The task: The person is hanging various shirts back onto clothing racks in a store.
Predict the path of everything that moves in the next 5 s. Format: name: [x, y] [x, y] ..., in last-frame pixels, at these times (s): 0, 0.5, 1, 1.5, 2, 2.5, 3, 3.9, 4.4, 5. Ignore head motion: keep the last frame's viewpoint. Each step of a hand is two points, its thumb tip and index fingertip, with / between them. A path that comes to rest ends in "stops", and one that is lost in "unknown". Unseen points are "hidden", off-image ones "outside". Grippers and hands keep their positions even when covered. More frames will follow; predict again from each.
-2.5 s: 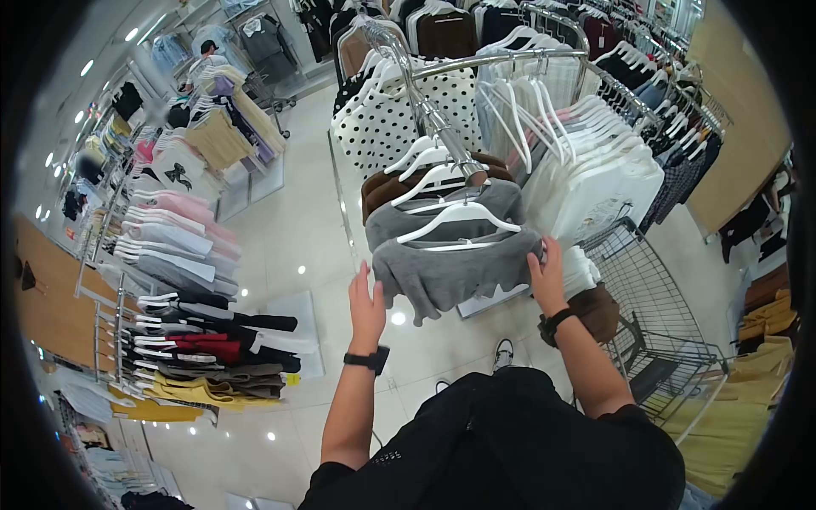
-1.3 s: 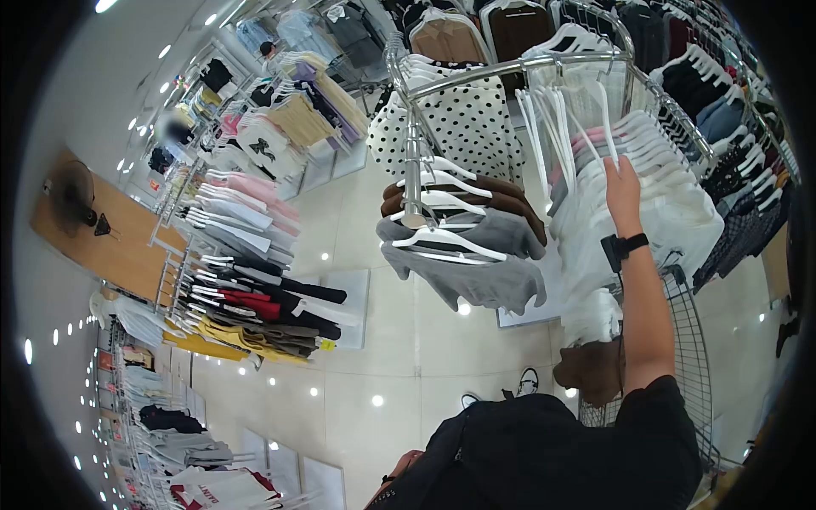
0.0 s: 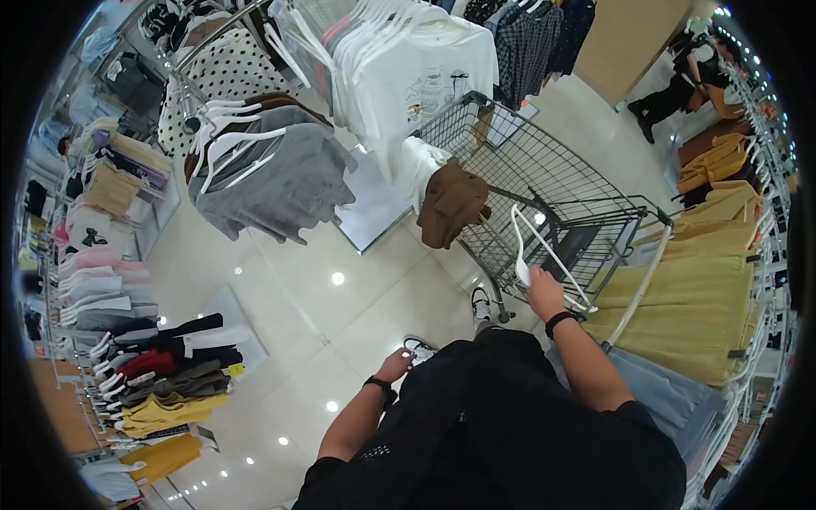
brown knit shirt: [451, 201] [461, 189] [493, 175] [363, 301] [306, 346] [390, 350] [467, 313] [464, 325] [390, 379] [354, 367]
white plastic hanger: [529, 255] [526, 251] [561, 206] [460, 191] [364, 253] [302, 380] [442, 295] [586, 193] [415, 351] [317, 372]
left hand: [411, 354]/[412, 351] [463, 189]/[452, 179] [480, 140]/[475, 138] [194, 345]/[194, 328] [224, 449]/[223, 445] [360, 376]/[346, 364] [454, 344]/[450, 338] [451, 305]/[458, 309] [289, 395]/[296, 393] [294, 393]/[283, 385]
right hand: [530, 284]/[533, 271] [525, 267]/[528, 265] [560, 228]/[560, 224] [478, 210]/[479, 198] [422, 258]/[418, 234] [353, 372]/[343, 358] [482, 306]/[477, 282] [612, 176]/[598, 202] [452, 294]/[455, 309] [317, 356]/[330, 355]

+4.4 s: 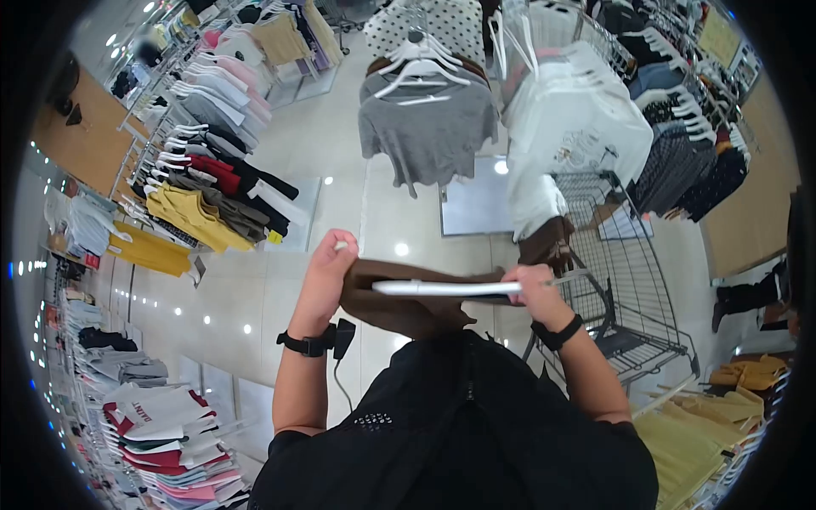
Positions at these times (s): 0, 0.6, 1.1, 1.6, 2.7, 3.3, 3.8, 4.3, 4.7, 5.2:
brown knit shirt: [414, 306] [404, 279] [402, 257] [431, 208] [442, 132] [432, 140] stops
white plastic hanger: [459, 288] [386, 241] [379, 210] [422, 133] [425, 76] stops
white plastic hanger: hidden hidden hidden hidden hidden hidden [557, 31] [607, 217] [609, 283] [619, 290]
left hand: [350, 237]/[356, 240] [349, 244]/[345, 234] [328, 229]/[325, 226] [371, 151]/[368, 150] [384, 120]/[370, 106] [376, 350]/[374, 348] [363, 278]/[369, 274] [365, 337]/[368, 342] [402, 276]/[406, 279] [538, 246]/[537, 243]
right hand: [516, 267]/[507, 285] [395, 229]/[403, 238] [450, 223]/[448, 215] [488, 142]/[488, 140] [521, 110]/[523, 107] [534, 53]/[540, 54] [555, 57]/[557, 59] [602, 241]/[599, 249] [592, 313]/[598, 307] [612, 316]/[613, 308]

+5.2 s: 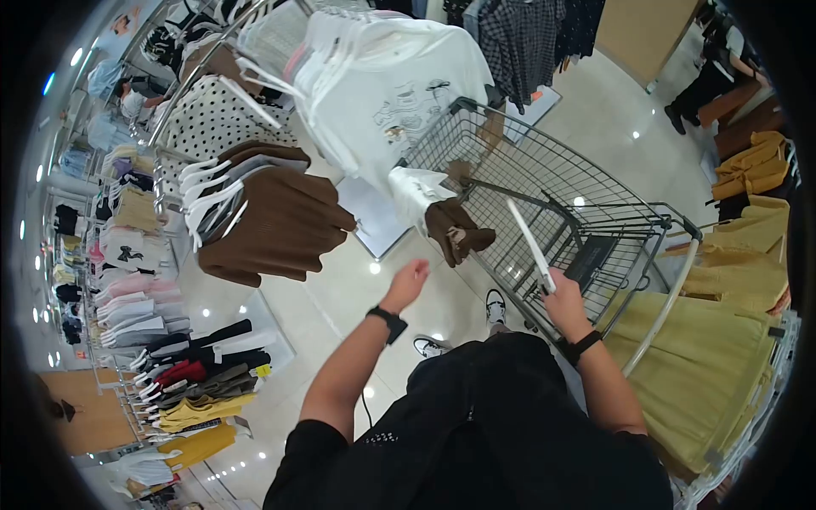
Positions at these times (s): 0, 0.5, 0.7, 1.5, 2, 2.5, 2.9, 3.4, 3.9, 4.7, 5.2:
brown shirt with pink logo: [456, 231] [466, 233] [472, 229] [297, 377] [234, 432] [261, 408] [317, 395] [404, 373] [371, 409] [294, 420] [297, 440]
white plastic hanger: [533, 249] [529, 258] [539, 250] [352, 360] [312, 385] [327, 378] [296, 360] [366, 350] [376, 382] [304, 384] [247, 405]
left hand: [425, 254]/[424, 248] [448, 214]/[451, 212] [448, 209]/[452, 207] [226, 389]/[228, 383] [207, 416]/[208, 411] [206, 429]/[205, 425] [281, 396]/[280, 390] [382, 358]/[376, 348] [317, 413]/[317, 413] [250, 428]/[255, 429] [263, 419]/[268, 421]
right hand: [541, 284]/[538, 273] [541, 289]/[544, 283] [551, 283]/[551, 276] [363, 373]/[364, 371] [316, 398]/[313, 378] [327, 390]/[324, 372] [323, 376]/[315, 351] [402, 373]/[383, 343] [383, 393]/[368, 374] [321, 389]/[322, 376] [271, 410]/[266, 429]

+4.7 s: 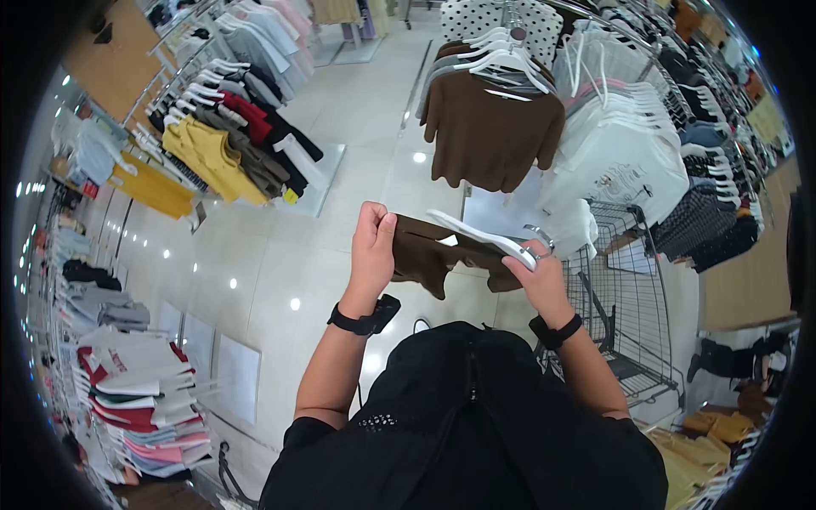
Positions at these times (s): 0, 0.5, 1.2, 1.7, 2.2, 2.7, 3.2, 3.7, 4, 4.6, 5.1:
brown shirt with pink logo: [440, 255] [447, 272] [512, 326] [506, 332] [478, 279] [443, 215] [470, 175] [504, 123] [501, 115] [498, 126] [486, 139]
white plastic hanger: [491, 240] [591, 203] [616, 295] [558, 328] [503, 246] [442, 172] [482, 120] [523, 69] [516, 79] [510, 83] [508, 77]
left hand: [391, 211]/[388, 218] [458, 221]/[451, 227] [539, 269]/[532, 278] [508, 284]/[502, 281] [480, 232]/[482, 221] [425, 186]/[421, 179] [466, 143]/[464, 137] [495, 77]/[493, 72] [477, 86]/[475, 81] [467, 99]/[456, 76] [375, 292]/[378, 284]
right hand: [510, 258]/[520, 250] [633, 228]/[596, 231] [627, 323]/[607, 322] [603, 321]/[585, 330] [517, 251]/[520, 251] [479, 172]/[477, 187] [495, 138]/[501, 137] [548, 105]/[552, 105] [549, 113]/[551, 105] [550, 119]/[553, 110] [502, 285]/[503, 294]

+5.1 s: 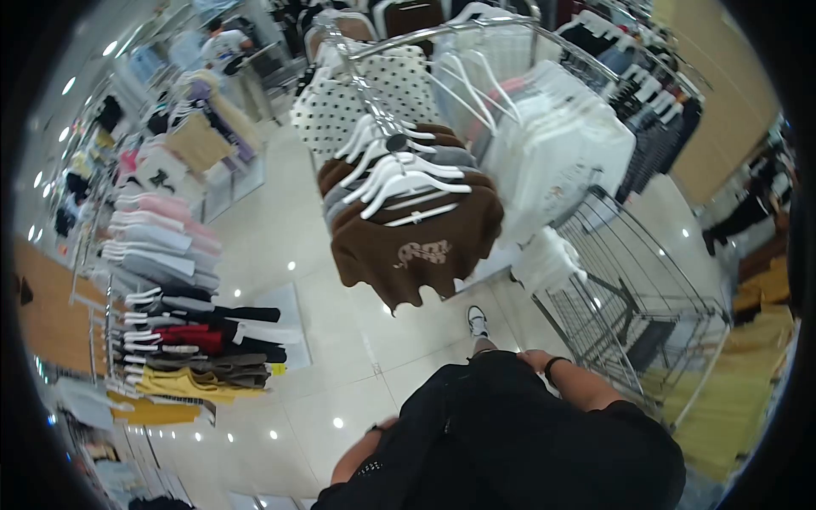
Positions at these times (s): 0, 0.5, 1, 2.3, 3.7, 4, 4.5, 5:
white short-sleeved shirt: [548, 260] [548, 260] [546, 259] [494, 369] [419, 497] [418, 478] [396, 462] [435, 453]
left hand: [411, 424]/[408, 413] [414, 425]/[414, 426] [462, 375]/[464, 374] [501, 371]/[502, 357] outside outside outside [384, 501]/[384, 499]
right hand: [516, 355]/[521, 358] [557, 379]/[557, 382] [575, 272]/[573, 268] [512, 418]/[501, 416] [420, 442]/[408, 424] [422, 451]/[406, 441] [466, 413]/[458, 410] [488, 455]/[472, 463]

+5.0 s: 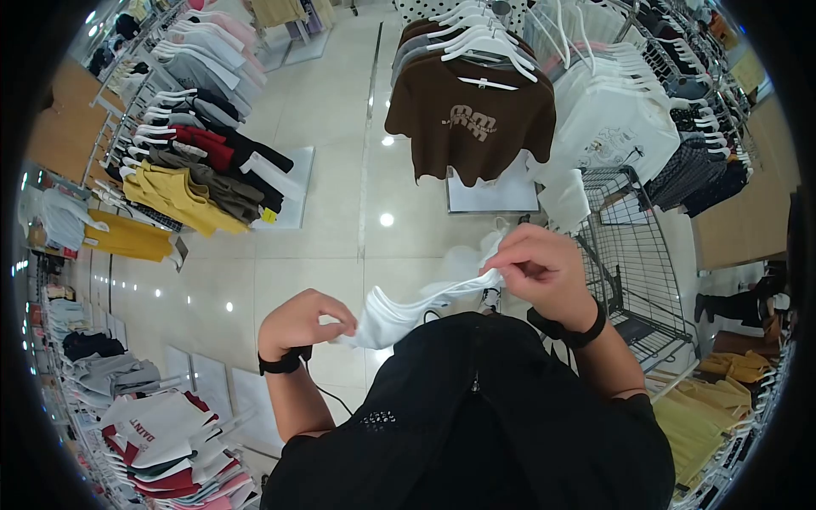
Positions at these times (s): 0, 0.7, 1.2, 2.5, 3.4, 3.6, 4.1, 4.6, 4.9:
white short-sleeved shirt: [414, 306] [497, 239] [517, 168] [508, 156] [519, 269] [543, 307] [622, 346] [549, 337] [472, 321]
white plastic hanger: [584, 36] [584, 36] [584, 36] [593, 70] [562, 249] [560, 298] [626, 333] [547, 302] [467, 291]
left hand: [345, 328]/[346, 327] [435, 243]/[445, 234] [482, 191]/[491, 192] [489, 143]/[490, 158] [499, 188]/[510, 199] [538, 252]/[535, 261] [627, 339]/[623, 332] [514, 316]/[508, 312] [431, 306]/[426, 302]
right hand: [505, 266]/[491, 261] [549, 194]/[545, 185] [566, 105]/[563, 103] [598, 119]/[596, 118] [618, 259]/[589, 271] [601, 290]/[591, 305] [638, 334]/[634, 328] [607, 308]/[601, 298] [527, 295]/[526, 287]

